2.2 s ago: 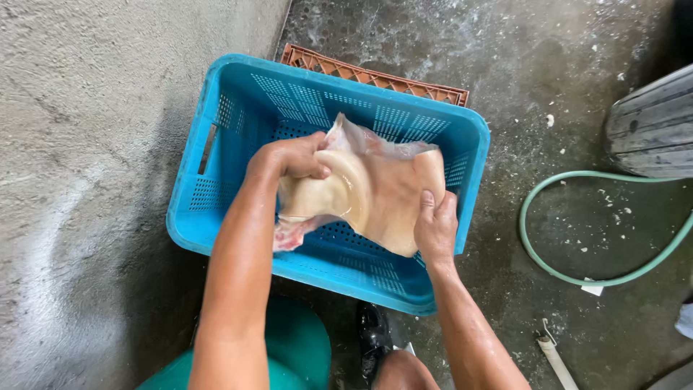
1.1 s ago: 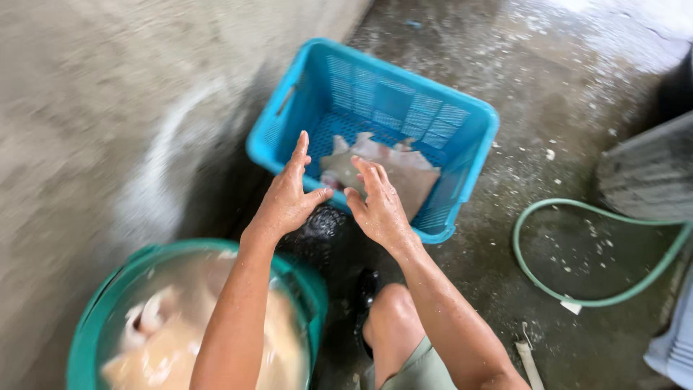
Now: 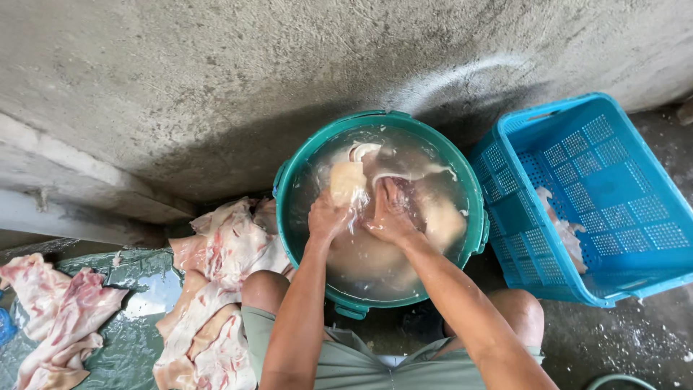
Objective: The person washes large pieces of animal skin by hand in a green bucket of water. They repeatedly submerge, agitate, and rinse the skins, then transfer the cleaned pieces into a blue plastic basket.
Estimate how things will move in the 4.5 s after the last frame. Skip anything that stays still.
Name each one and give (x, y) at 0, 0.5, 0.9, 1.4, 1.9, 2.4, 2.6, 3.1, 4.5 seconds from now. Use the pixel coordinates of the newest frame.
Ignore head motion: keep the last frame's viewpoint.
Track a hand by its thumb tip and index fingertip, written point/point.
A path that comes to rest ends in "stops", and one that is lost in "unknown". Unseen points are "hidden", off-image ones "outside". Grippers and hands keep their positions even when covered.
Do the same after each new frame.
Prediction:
thick cream animal skin slab: (363, 227) (367, 221) (364, 198) (369, 217) (394, 198) (377, 183) (382, 190) (373, 206) (399, 167)
left hand: (349, 204)/(338, 190) (354, 182)/(350, 173) (361, 197)/(362, 194) (372, 219)/(369, 215) (370, 196)/(382, 210) (343, 190)/(322, 172) (341, 212)/(335, 193) (391, 253)/(342, 233) (375, 178)/(324, 105)
right hand: (361, 221)/(383, 175) (380, 208)/(383, 184) (373, 197)/(375, 173) (368, 196)/(390, 166) (419, 166)/(424, 146) (341, 226)/(353, 186) (354, 216)/(350, 189) (405, 175)/(416, 150) (406, 161)/(419, 133)

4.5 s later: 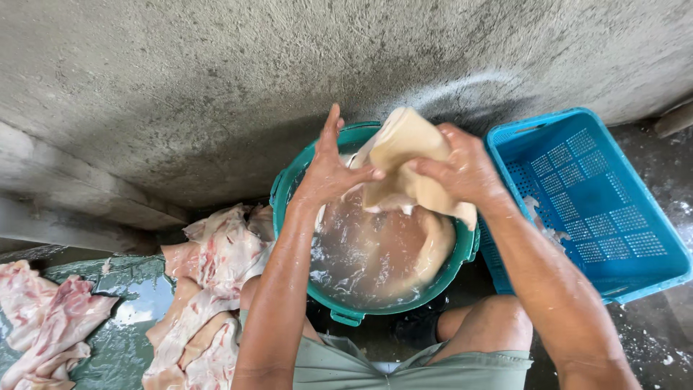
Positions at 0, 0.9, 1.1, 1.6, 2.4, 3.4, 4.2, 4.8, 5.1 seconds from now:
thick cream animal skin slab: (409, 165) (470, 164) (478, 162) (604, 135) outside outside (529, 225) stops
long tapered cream animal skin: (395, 249) (395, 249) (395, 249) (395, 249) hidden hidden hidden (389, 229) (387, 232)
left hand: (382, 179)/(336, 109) (419, 232)/(433, 173) (419, 213)/(420, 176) (477, 146)/(480, 121) outside (666, 297)/outside (631, 245)/(649, 193) (370, 209)/(355, 172) (379, 237)/(361, 198)
right hand: (412, 164)/(425, 138) (485, 169)/(497, 129) (497, 164)/(511, 127) (624, 156)/(659, 133) outside (667, 338)/outside (623, 256)/(645, 245) (401, 205)/(423, 182) (406, 211)/(416, 198)

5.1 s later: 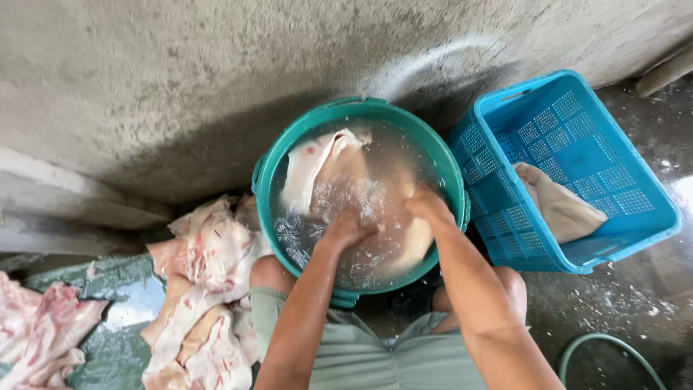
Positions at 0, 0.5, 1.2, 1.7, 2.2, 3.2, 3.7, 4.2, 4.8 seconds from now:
long tapered cream animal skin: (390, 227) (380, 219) (364, 209) (356, 213) (354, 223) (363, 218) (352, 233) (368, 199) (358, 208)
left hand: (382, 232)/(361, 195) (357, 186)/(372, 191) (362, 214)/(355, 211) (351, 188)/(335, 175) (351, 198)/(336, 185) (342, 226)/(332, 222) (337, 209)/(337, 204) (356, 215)/(310, 192) (329, 202)/(303, 197)
right hand: (405, 204)/(413, 190) (384, 204)/(379, 184) (362, 198)/(362, 195) (372, 180)/(357, 190) (365, 206)/(370, 198) (377, 166)/(389, 156) (351, 184)/(359, 156) (408, 136)/(415, 131) (342, 185)/(358, 153)

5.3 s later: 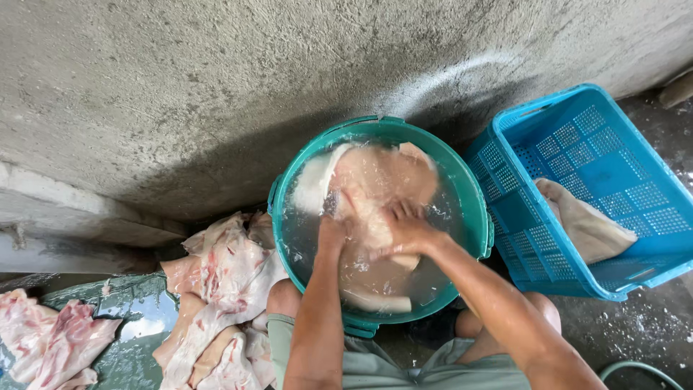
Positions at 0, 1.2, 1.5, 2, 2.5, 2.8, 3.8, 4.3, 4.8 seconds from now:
long tapered cream animal skin: (377, 206) (412, 179) (436, 173) (498, 189) (640, 288) outside (636, 271) (586, 210) (586, 210)
left hand: (354, 222)/(347, 218) (395, 213)/(357, 193) (389, 234)/(443, 221) (363, 216)/(393, 191) (551, 211)/(542, 189) outside (653, 249)/(642, 201) outside (456, 185)/(454, 156)
right hand: (380, 251)/(385, 205) (420, 186)/(430, 159) (451, 174)/(462, 142) (583, 187)/(582, 164) outside outside outside outside (491, 224)/(491, 210)

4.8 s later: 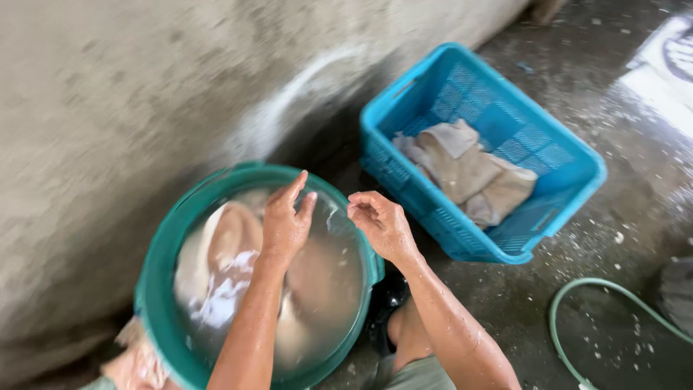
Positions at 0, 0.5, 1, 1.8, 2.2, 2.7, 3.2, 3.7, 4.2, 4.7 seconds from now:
rectangular pinkish animal skin: (314, 292) (325, 279) (315, 281) (308, 267) (283, 262) (288, 240) (283, 237) (270, 241) (271, 247) (283, 253)
left hand: (314, 195)/(304, 171) (310, 286)/(282, 255) (308, 270)/(287, 240) (289, 240)/(294, 253) (262, 237)/(278, 232) (276, 247)/(282, 236) (282, 253)/(271, 227) (268, 253)/(266, 229) (251, 229)/(258, 217) (279, 226)/(281, 219)
right hand: (353, 220)/(353, 206) (309, 238)/(332, 220) (313, 232)/(324, 234) (335, 220)/(338, 211) (316, 252)/(312, 237) (341, 216)/(340, 216) (312, 199)/(319, 196) (311, 212)/(311, 201) (301, 218)/(302, 208) (327, 240)/(327, 227)

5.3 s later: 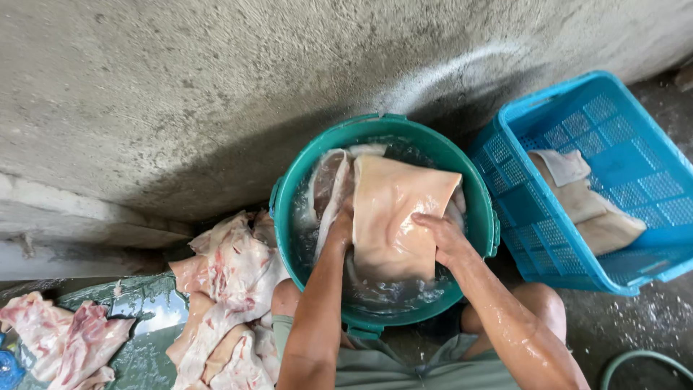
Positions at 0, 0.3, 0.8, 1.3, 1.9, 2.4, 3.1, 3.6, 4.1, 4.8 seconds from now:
rectangular pinkish animal skin: (397, 217) (403, 230) (378, 219) (368, 236) (379, 290) stops
curled white and pink animal skin: (330, 190) (330, 190) (330, 190) (312, 180) (329, 203) (355, 208) (355, 217) (359, 231) (353, 234) (364, 220)
left hand: (371, 216)/(371, 210) (381, 214)/(382, 204) (344, 236)/(345, 225) (344, 219)/(341, 199) (361, 234)/(363, 223) (379, 213)/(341, 185) (376, 215)/(350, 192) (379, 214)/(367, 214) (366, 214)/(363, 214) (365, 259)/(357, 245)
right hand: (417, 219)/(413, 210) (430, 231)/(422, 223) (419, 151)/(402, 152) (370, 213)/(384, 181) (375, 192)/(377, 186) (403, 184)/(401, 188) (402, 165)/(390, 165) (385, 207)/(385, 183) (393, 188)/(395, 198) (408, 180)/(411, 182)

